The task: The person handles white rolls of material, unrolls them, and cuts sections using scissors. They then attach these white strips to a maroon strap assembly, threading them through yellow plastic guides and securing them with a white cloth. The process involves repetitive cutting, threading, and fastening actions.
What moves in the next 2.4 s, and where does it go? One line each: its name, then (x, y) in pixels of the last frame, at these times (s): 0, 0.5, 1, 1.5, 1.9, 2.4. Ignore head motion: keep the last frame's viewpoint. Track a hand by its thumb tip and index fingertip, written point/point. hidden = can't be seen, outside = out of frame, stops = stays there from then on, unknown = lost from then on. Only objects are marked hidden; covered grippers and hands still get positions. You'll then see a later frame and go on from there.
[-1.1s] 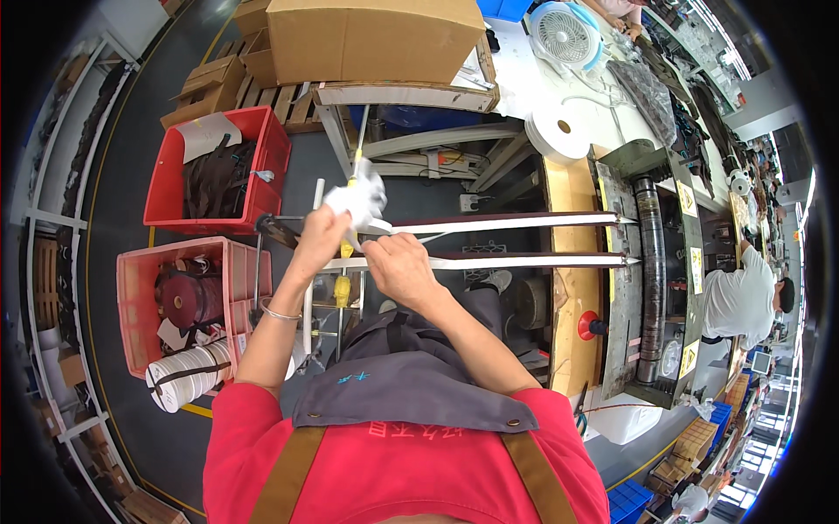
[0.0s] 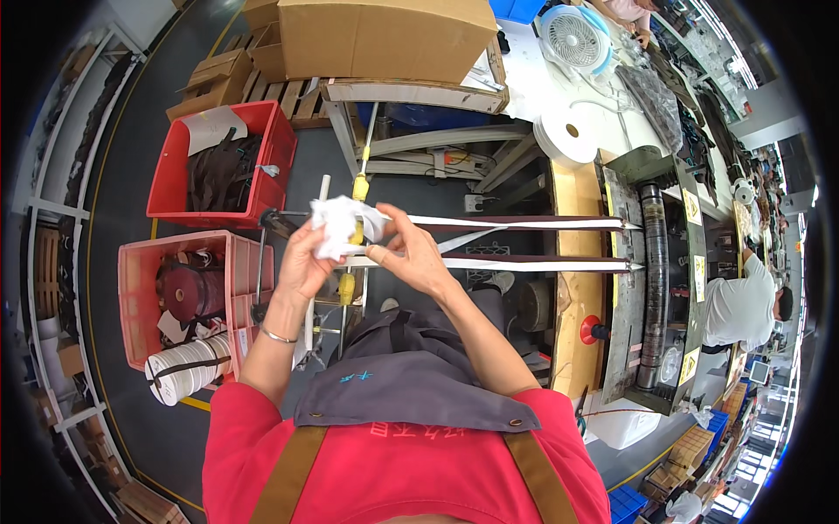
crumpled white cloth bundle: (343, 225) (329, 240) (339, 246) (330, 285) (331, 284) (283, 262)
left hand: (326, 227)/(337, 213) (320, 239)/(328, 225) (348, 252)/(337, 233) (328, 288)/(341, 271) (309, 279)/(322, 263) (272, 260)/(289, 245)
right hand: (375, 245)/(378, 221) (374, 241)/(376, 234) (365, 256)/(368, 236) (363, 260)/(365, 252) (358, 263)/(360, 257) (356, 270)/(356, 264)

